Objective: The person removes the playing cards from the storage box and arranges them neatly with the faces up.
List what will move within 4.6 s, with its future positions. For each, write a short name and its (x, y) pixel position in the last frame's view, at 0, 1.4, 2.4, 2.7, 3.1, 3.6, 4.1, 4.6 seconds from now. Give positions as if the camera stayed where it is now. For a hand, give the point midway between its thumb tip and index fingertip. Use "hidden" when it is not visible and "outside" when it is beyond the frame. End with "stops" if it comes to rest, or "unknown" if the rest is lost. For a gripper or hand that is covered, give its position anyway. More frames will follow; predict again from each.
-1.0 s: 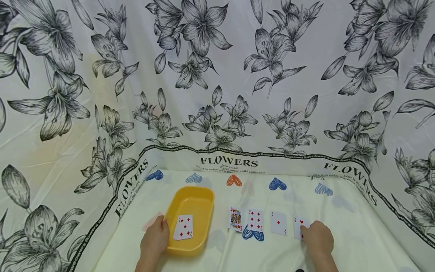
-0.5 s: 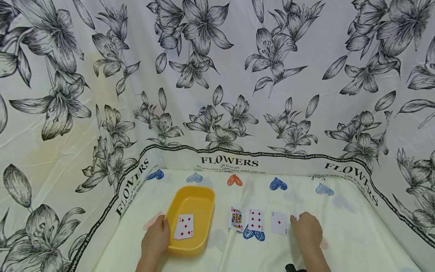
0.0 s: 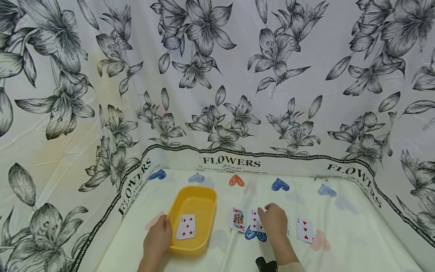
seven of diamonds playing card: (186, 227) (186, 227) (183, 225) (183, 227) (183, 229) (182, 229) (188, 223) (196, 220)
right hand: (259, 212) (189, 216) (182, 231) (182, 232) (182, 229) (179, 227) (186, 221) (196, 219)

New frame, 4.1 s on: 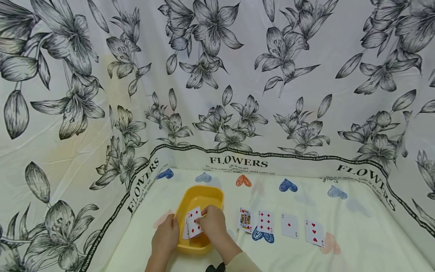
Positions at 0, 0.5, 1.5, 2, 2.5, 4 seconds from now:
seven of diamonds playing card: (195, 222) (203, 219) (236, 226) (241, 234) (244, 241) (243, 245)
right hand: (193, 220) (203, 218) (236, 226) (242, 235) (246, 243) (241, 236)

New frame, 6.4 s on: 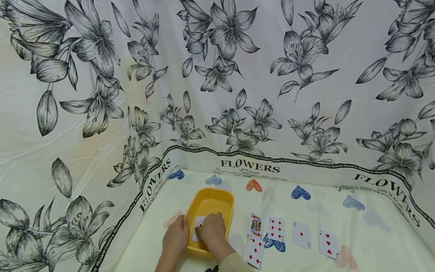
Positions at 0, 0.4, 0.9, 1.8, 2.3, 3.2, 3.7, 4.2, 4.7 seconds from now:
joker playing card: (199, 227) (199, 228) (198, 228) (202, 227) (220, 218) (244, 227) (263, 238) (274, 249) (278, 255)
right hand: (198, 228) (199, 231) (198, 231) (199, 223) (218, 215) (246, 223) (265, 234) (275, 244) (279, 251)

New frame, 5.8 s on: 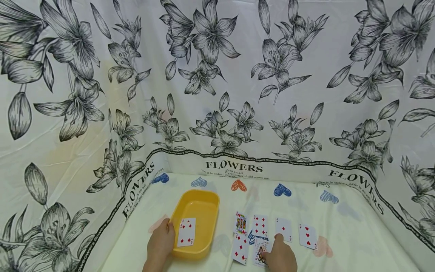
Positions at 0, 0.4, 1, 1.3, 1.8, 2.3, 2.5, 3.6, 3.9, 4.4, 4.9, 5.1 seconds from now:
right hand: (266, 251) (264, 244) (237, 224) (222, 222) (202, 221) (193, 222) (190, 224) (183, 237) (185, 235) (186, 236) (187, 229) (183, 229)

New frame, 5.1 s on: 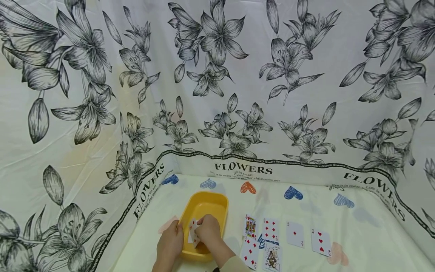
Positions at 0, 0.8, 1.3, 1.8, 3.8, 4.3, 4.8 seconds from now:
five of diamonds playing card: (195, 232) (217, 221) (238, 226) (255, 229) hidden hidden (296, 261)
right hand: (192, 230) (217, 221) (239, 224) (256, 230) unknown

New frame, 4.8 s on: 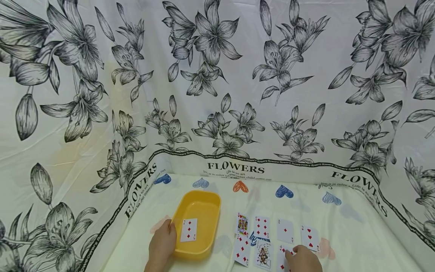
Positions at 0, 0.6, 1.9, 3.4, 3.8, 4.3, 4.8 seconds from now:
right hand: (287, 259) (238, 231) (188, 229) (186, 238) (187, 234) (186, 229) (194, 226)

